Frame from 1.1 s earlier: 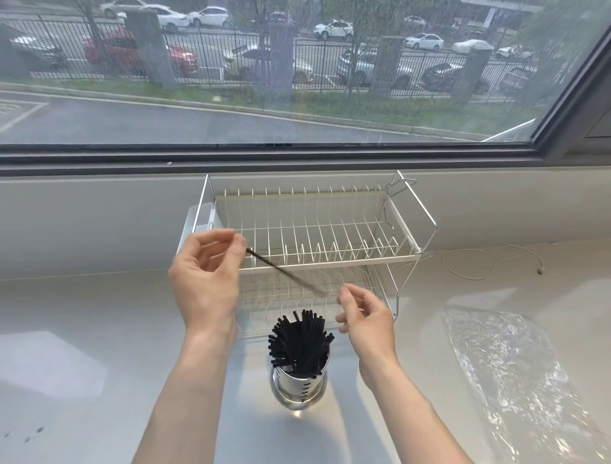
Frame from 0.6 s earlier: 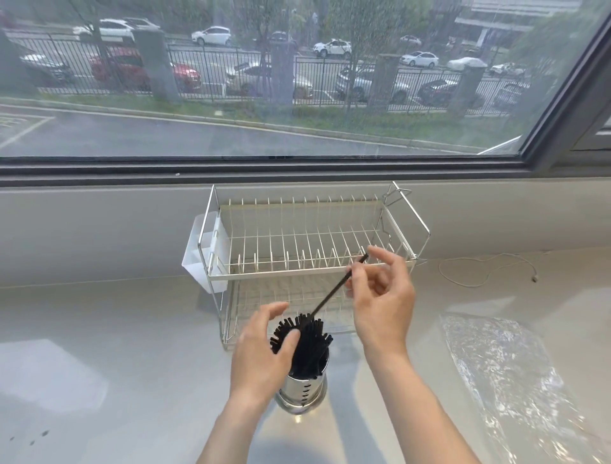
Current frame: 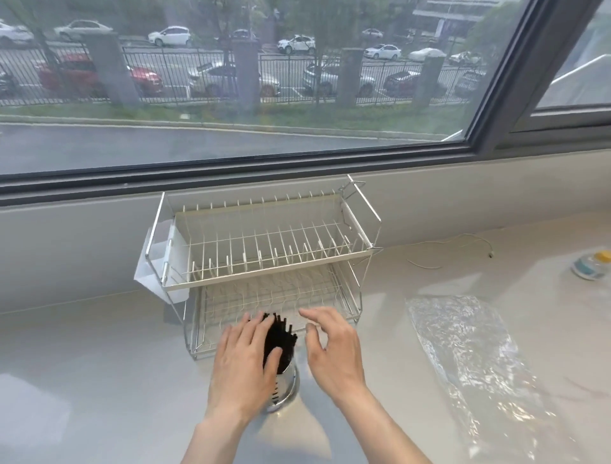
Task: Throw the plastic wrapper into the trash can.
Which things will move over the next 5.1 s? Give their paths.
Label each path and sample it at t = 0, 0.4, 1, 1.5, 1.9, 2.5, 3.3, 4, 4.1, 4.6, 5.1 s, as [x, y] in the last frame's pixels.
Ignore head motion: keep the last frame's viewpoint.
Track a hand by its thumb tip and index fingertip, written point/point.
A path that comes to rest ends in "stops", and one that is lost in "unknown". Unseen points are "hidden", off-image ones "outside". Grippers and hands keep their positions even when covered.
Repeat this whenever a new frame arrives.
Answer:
large clear plastic wrapper: [485, 378] [485, 378] [475, 374] [466, 338] [449, 196] [12, 9] outside [82, 98] [99, 113] [307, 234] outside
left hand: [279, 344]/[273, 311] [409, 320]/[408, 307] [450, 362]/[424, 356] [451, 304]/[452, 305] [405, 203]/[401, 206] outside outside outside outside [247, 161]/[172, 49] outside
right hand: [312, 326]/[297, 310] [465, 332]/[458, 323] [542, 371]/[550, 368] [504, 338]/[509, 347] [486, 224]/[472, 230] [310, 116]/[357, 87] [278, 11]/[284, 120] [278, 130]/[294, 115] [283, 143]/[295, 122] [418, 201]/[415, 192] outside

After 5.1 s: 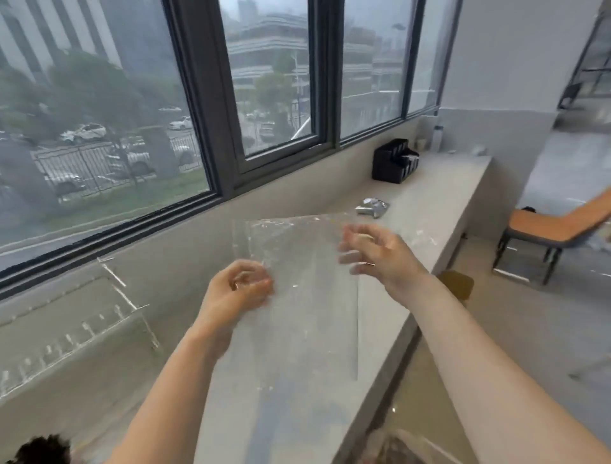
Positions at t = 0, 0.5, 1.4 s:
large clear plastic wrapper: [302, 301] [444, 383] outside
left hand: [269, 291]/[267, 280] [421, 374]/[410, 366] outside
right hand: [344, 234]/[342, 232] [483, 405]/[479, 394] outside

